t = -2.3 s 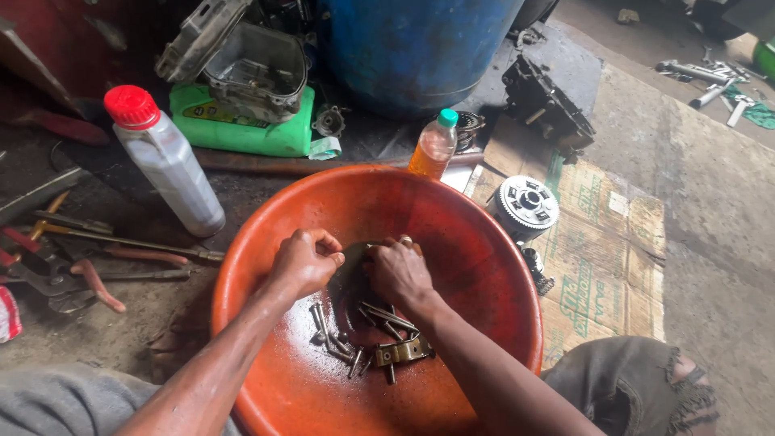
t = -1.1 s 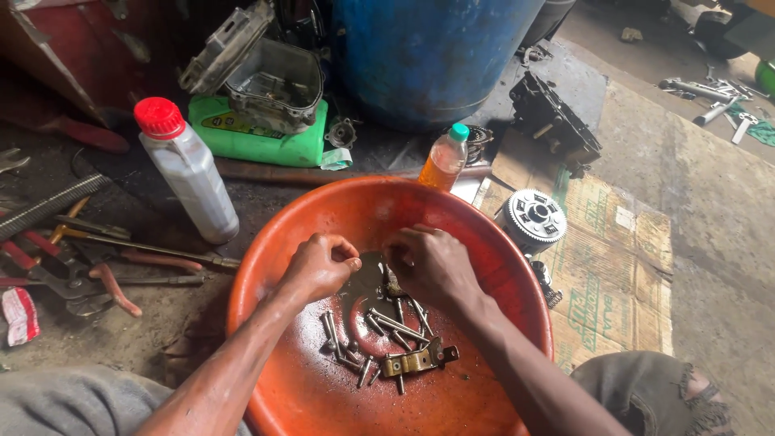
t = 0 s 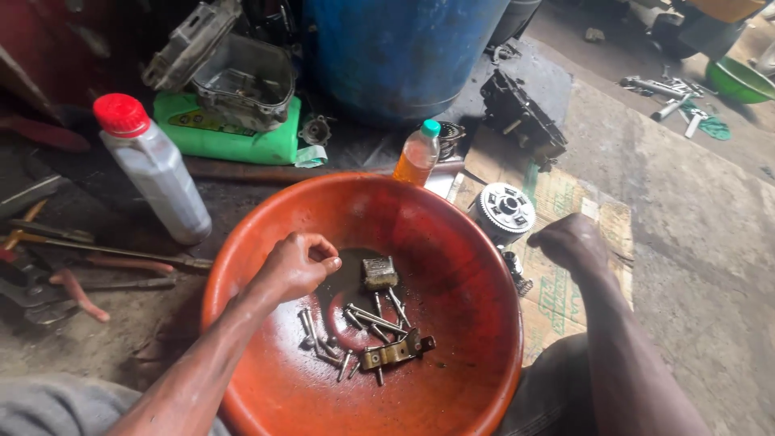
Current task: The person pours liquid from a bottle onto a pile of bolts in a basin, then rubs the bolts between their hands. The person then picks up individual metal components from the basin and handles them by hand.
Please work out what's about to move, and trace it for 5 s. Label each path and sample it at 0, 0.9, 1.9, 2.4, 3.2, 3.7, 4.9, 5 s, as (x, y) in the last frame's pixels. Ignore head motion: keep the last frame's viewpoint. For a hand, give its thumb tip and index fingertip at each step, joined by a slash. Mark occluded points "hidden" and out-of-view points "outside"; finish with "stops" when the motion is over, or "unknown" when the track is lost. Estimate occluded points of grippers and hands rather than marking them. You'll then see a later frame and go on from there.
grey corrugated hose: (24, 199) (24, 199) (24, 199) (24, 199) outside outside stops
left hand: (336, 264)/(331, 260) outside outside outside outside outside outside outside
right hand: (528, 238)/(534, 240) outside outside outside outside outside outside outside

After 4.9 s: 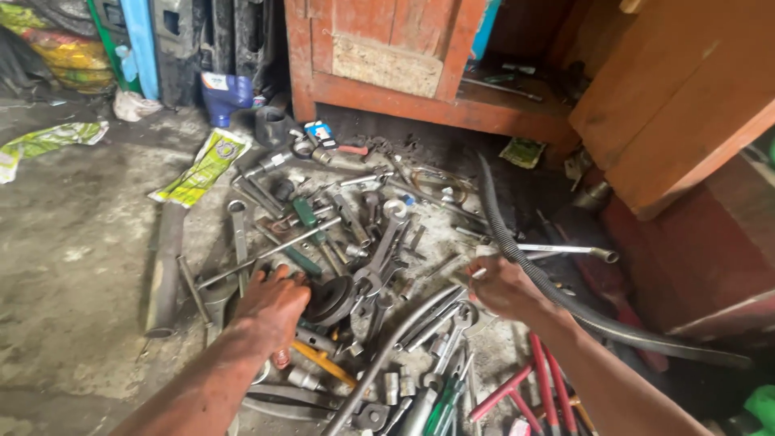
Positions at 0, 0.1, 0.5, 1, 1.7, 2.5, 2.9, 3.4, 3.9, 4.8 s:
left hand: (280, 364)/(295, 306) (279, 361)/(297, 304) (277, 363)/(289, 308) (276, 357)/(292, 305) (315, 343)/(301, 299) (184, 229)/(175, 219) (180, 242)/(180, 233) (189, 241)/(176, 228) (178, 222)/(169, 213) (256, 299)/(249, 288)
right hand: (461, 277)/(468, 281) (449, 275)/(448, 271) (374, 288)/(390, 278) (434, 299)/(438, 291) (306, 336)/(306, 261) (323, 327)/(331, 271) (324, 326)/(319, 271) (322, 334)/(323, 281) (319, 337)/(324, 275) (430, 332)/(429, 308)

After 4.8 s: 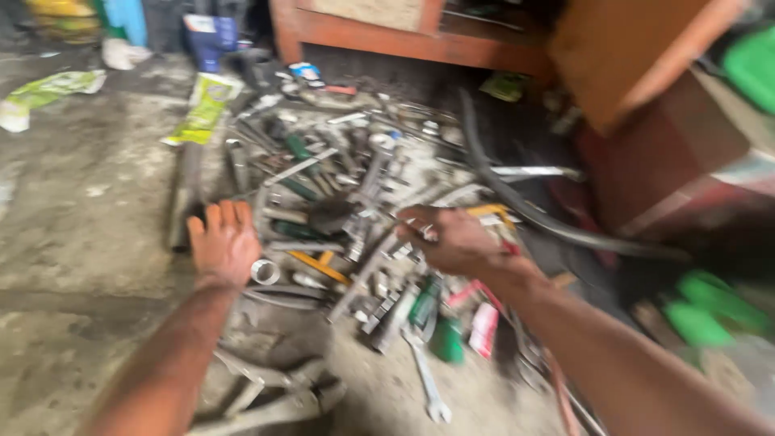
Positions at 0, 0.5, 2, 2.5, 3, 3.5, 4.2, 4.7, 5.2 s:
left hand: (247, 223)/(239, 213) (309, 208)/(299, 206) outside outside outside outside outside outside outside
right hand: (399, 233)/(402, 217) outside outside outside outside outside outside outside outside

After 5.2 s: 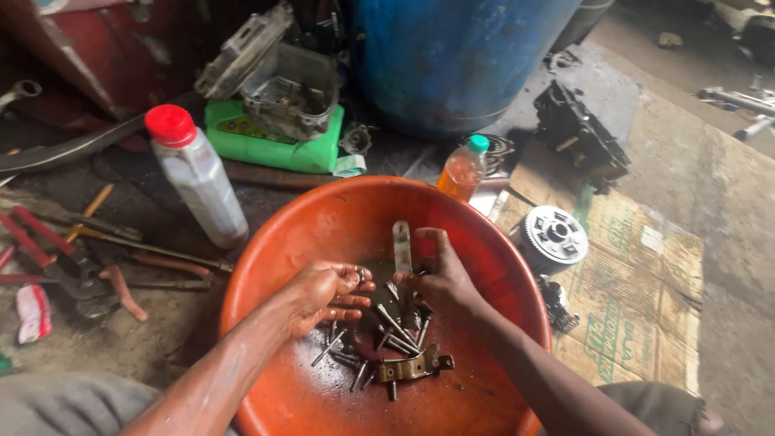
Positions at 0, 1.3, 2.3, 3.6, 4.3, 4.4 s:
flat metal hacksaw blade: (402, 254) (423, 224) (416, 232) (426, 244) stops
left hand: (355, 276)/(365, 281) (379, 262)/(391, 272) (370, 278)/(382, 268) stops
right hand: (399, 279)/(412, 245) (390, 247)/(389, 247) (388, 264)/(384, 263) (392, 272)/(389, 273) (397, 260)/(394, 264) (396, 260)/(393, 266)

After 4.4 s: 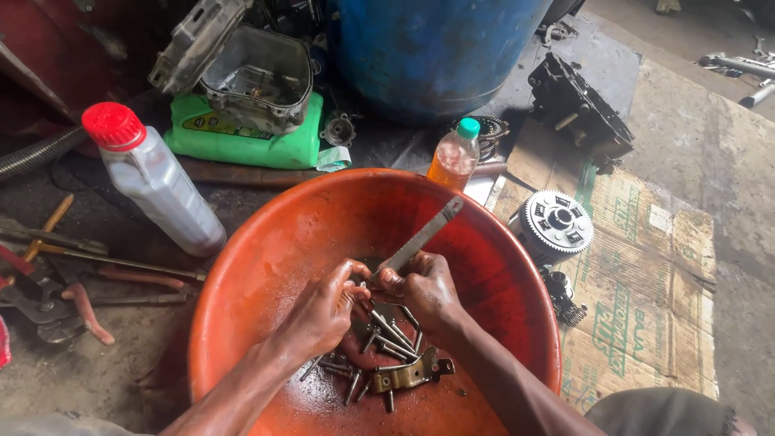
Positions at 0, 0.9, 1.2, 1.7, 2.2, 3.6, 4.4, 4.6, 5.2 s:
flat metal hacksaw blade: (417, 241) (404, 243) (401, 236) (397, 236) (413, 243) (423, 244) (407, 244) (399, 245) (386, 244)
left hand: (354, 292)/(366, 273) (351, 300)/(366, 284) (338, 300)/(355, 289) (346, 301)/(352, 300) (347, 303)/(368, 280) (368, 294)/(374, 285) (346, 298)/(361, 268) (342, 299)/(362, 272) (339, 295)/(360, 272)
right hand: (383, 267)/(380, 274) (375, 284)/(371, 283) (380, 282)/(379, 280) (381, 285)/(369, 277) (387, 277)/(381, 278) (380, 275)/(377, 275) (373, 287)/(372, 282) (372, 291)/(367, 288) (369, 296)/(365, 291)

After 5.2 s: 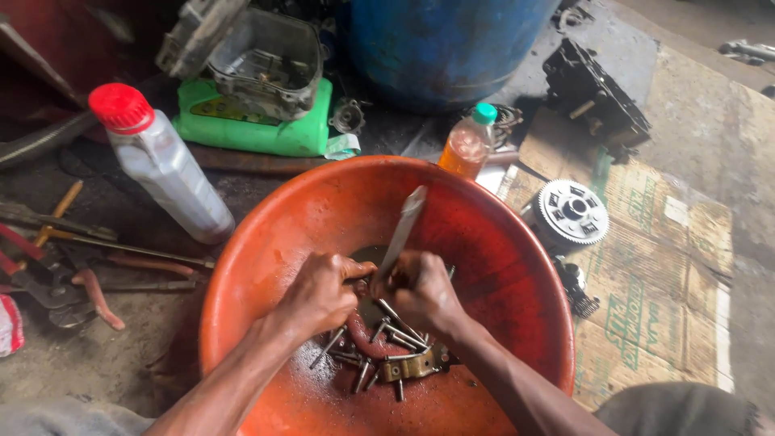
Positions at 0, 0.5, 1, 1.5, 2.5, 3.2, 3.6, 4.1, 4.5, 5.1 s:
flat metal hacksaw blade: (398, 237) (433, 215) (423, 237) (426, 236) (417, 232) (433, 226) (427, 231) (431, 238) stops
left hand: (351, 288)/(372, 265) (357, 288)/(382, 272) (371, 289)/(379, 279) (372, 292)/(377, 283) (355, 295)/(376, 279) (375, 280)/(379, 271) (375, 279)/(380, 275) (364, 292)/(378, 281) (372, 285)/(380, 276) (364, 286)/(381, 277)
right hand: (381, 290)/(377, 284) (400, 257)/(396, 254) (385, 274)/(384, 275) (388, 277)/(385, 277) (387, 278)/(385, 271) (398, 254)/(393, 259) (385, 264)/(381, 267) (389, 268)/(387, 272) (389, 274)/(388, 273) (393, 273)/(390, 273)

